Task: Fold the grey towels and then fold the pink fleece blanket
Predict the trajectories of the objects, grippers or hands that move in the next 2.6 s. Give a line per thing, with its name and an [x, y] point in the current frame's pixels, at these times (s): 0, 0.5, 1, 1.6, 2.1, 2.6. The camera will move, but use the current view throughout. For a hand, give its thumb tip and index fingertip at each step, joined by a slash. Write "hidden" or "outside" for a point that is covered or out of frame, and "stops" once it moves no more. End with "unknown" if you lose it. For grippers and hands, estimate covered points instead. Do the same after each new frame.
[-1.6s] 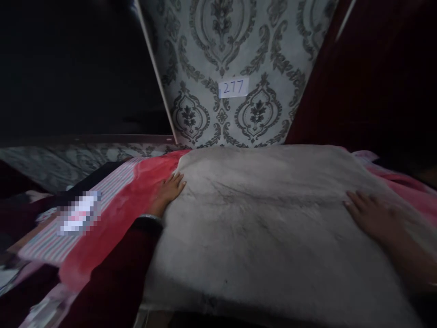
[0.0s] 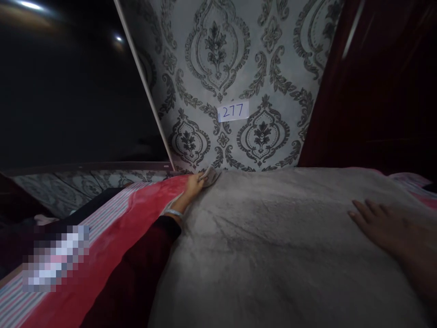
grey fleece towel: [280, 237] [278, 236] [265, 236] [263, 230] [261, 238] [277, 277]
left hand: [204, 179]/[205, 176] [208, 190]/[208, 181] [208, 193]/[207, 183] [206, 190]/[201, 182] [199, 207]/[197, 197] [150, 257]/[159, 235]
right hand: [351, 211]/[354, 201] [352, 210]/[353, 200] [337, 206]/[335, 195] [371, 197]/[379, 188] [346, 228]/[342, 216] outside

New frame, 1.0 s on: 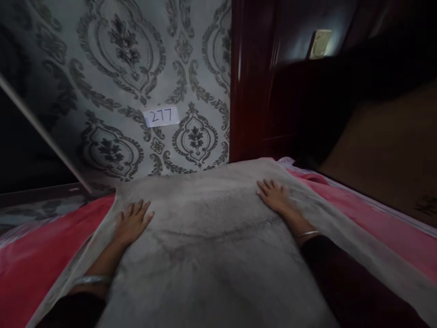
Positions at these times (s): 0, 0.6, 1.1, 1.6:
grey fleece towel: [212, 237] [210, 232] [207, 241] [218, 275]
left hand: [148, 212]/[147, 201] [145, 209]/[138, 201] [135, 234]/[133, 221] outside/[66, 302]
right hand: [255, 192]/[254, 184] [271, 180]/[275, 173] [261, 208]/[259, 199] [345, 246]/[337, 229]

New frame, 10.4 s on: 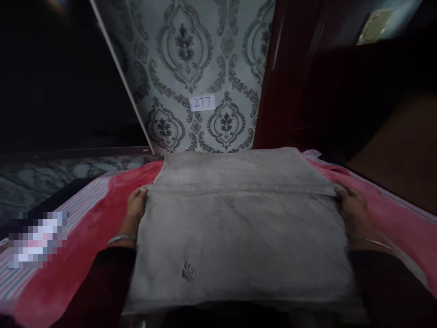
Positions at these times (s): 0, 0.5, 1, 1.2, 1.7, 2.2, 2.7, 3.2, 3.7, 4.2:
grey fleece towel: [240, 208] [244, 206] [243, 206] [243, 206] [230, 207] [227, 205] [225, 201] [224, 201] [232, 199] [233, 203]
right hand: [333, 189]/[334, 181] [333, 191]/[337, 185] [266, 213]/[262, 204] [267, 213]/[264, 204] [267, 212]/[263, 201] [260, 189]/[253, 180] [290, 188]/[286, 188] [301, 194]/[298, 180] [311, 202]/[308, 190] [374, 220]/[374, 226]

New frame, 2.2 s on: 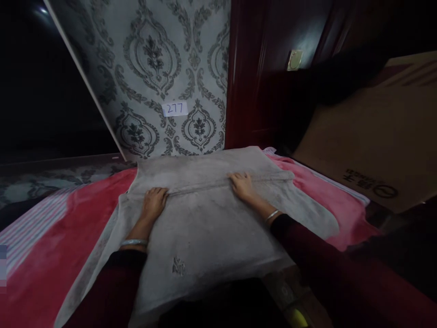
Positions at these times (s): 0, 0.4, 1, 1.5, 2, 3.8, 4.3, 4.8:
grey fleece towel: [208, 202] [206, 199] [206, 199] [212, 195] [214, 198] [219, 206] stops
left hand: [167, 195]/[169, 192] [150, 197]/[150, 198] [148, 194]/[147, 187] [187, 205]/[191, 193] [146, 226]/[147, 214] [103, 265]/[108, 248] [156, 271]/[154, 247] [145, 249]/[147, 230]
right hand: [235, 184]/[228, 177] [257, 180]/[255, 181] [266, 183]/[263, 173] [273, 189]/[270, 179] [312, 194]/[313, 199] unknown

